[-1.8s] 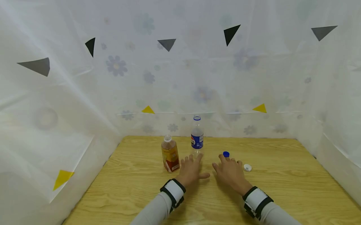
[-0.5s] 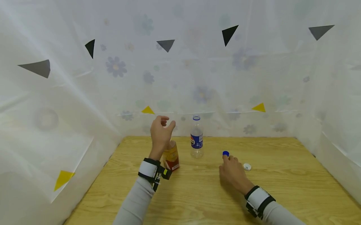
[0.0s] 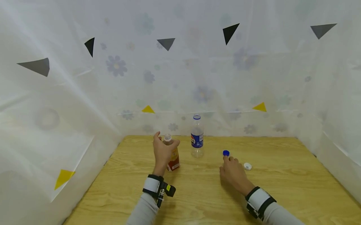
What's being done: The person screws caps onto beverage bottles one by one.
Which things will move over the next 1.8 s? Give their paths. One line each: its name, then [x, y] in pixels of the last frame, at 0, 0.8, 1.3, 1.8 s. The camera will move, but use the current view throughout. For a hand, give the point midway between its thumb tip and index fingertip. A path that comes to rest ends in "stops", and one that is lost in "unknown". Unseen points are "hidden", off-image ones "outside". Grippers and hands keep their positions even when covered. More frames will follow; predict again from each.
amber tea bottle: [171, 154] [171, 153] [177, 152] [193, 154]
left hand: [170, 135] [174, 147] [182, 146] [198, 150]

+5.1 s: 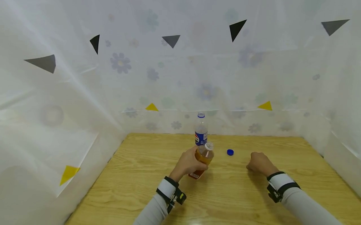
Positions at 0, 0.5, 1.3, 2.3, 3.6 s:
right hand: [252, 163] [250, 160] [245, 156] [238, 164] [212, 145]

